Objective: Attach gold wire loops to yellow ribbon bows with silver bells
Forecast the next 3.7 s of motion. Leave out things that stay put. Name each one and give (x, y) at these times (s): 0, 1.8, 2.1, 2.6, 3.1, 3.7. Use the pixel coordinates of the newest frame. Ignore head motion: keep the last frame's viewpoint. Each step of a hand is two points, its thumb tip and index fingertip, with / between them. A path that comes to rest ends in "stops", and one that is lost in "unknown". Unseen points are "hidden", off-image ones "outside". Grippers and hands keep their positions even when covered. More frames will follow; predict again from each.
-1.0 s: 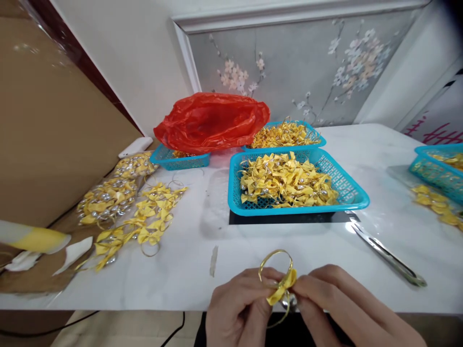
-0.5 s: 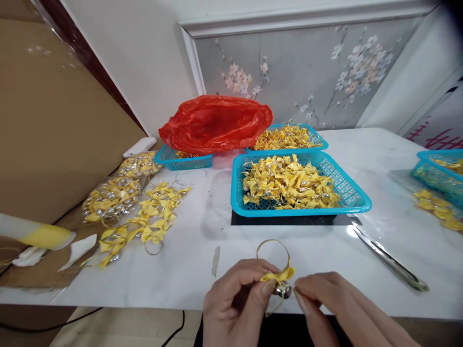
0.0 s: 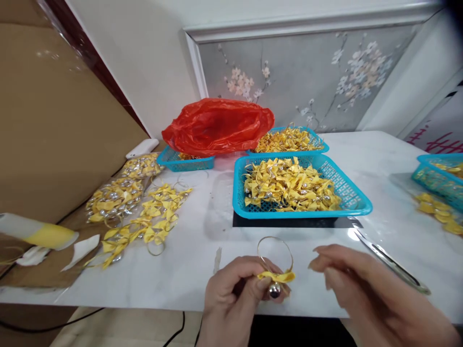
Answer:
yellow ribbon bow with silver bell and gold loop: (276, 276) (301, 274) (298, 277) (299, 279) (303, 301) (300, 310)

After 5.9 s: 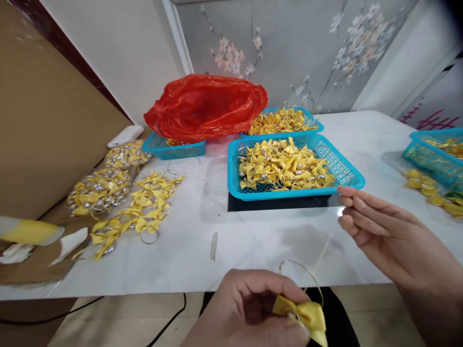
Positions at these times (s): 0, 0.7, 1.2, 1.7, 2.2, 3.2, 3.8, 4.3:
yellow ribbon bow with silver bell and gold loop: hidden hidden (293, 281) (291, 273) (291, 273) (273, 257) (264, 259) (265, 264)
thin yellow thread: (320, 256) hidden hidden hidden hidden hidden (268, 278) hidden
right hand: (347, 208)/(342, 195) (350, 225)/(339, 217) (296, 280)/(312, 313) (291, 262)/(306, 294) (293, 259)/(305, 291) (288, 285)/(268, 284) (260, 289)/(251, 283) (276, 257)/(276, 279)

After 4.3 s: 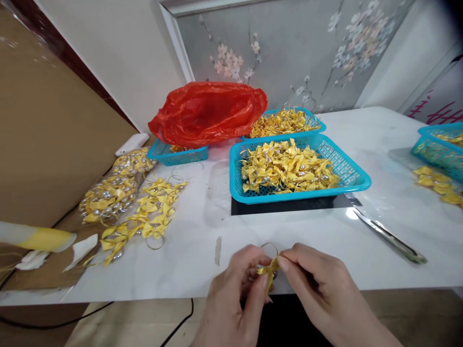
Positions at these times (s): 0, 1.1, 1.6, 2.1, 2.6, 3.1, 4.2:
yellow ribbon bow with silver bell and gold loop: (269, 269) (276, 257) (274, 257) stops
thin yellow thread: hidden hidden (271, 308) (281, 312) hidden hidden hidden
left hand: (262, 274)/(266, 255) (269, 264)/(290, 274) (279, 264)/(288, 282) (274, 262)/(279, 277) (276, 267)/(273, 292) (272, 256)/(273, 274) (268, 256)/(268, 277)
right hand: (281, 262)/(281, 284) (285, 291)/(280, 316) unknown

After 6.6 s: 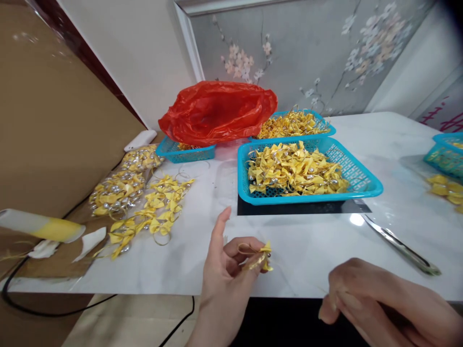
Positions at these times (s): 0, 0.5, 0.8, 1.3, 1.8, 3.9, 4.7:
yellow ribbon bow with silver bell and gold loop: (262, 257) (232, 245) (248, 241) (334, 270) (342, 260) (297, 255) (295, 255)
metal thread snips: (402, 246) (402, 246) (402, 246) (402, 222) (433, 215) (322, 264) (327, 269)
thin yellow thread: (293, 283) (263, 256) hidden hidden hidden hidden hidden
left hand: (266, 248)/(233, 212) (237, 237)/(218, 213) (254, 236)/(234, 215) (338, 263)/(354, 261) (361, 267)/(352, 254) (323, 263)/(296, 250) (317, 262)/(292, 249)

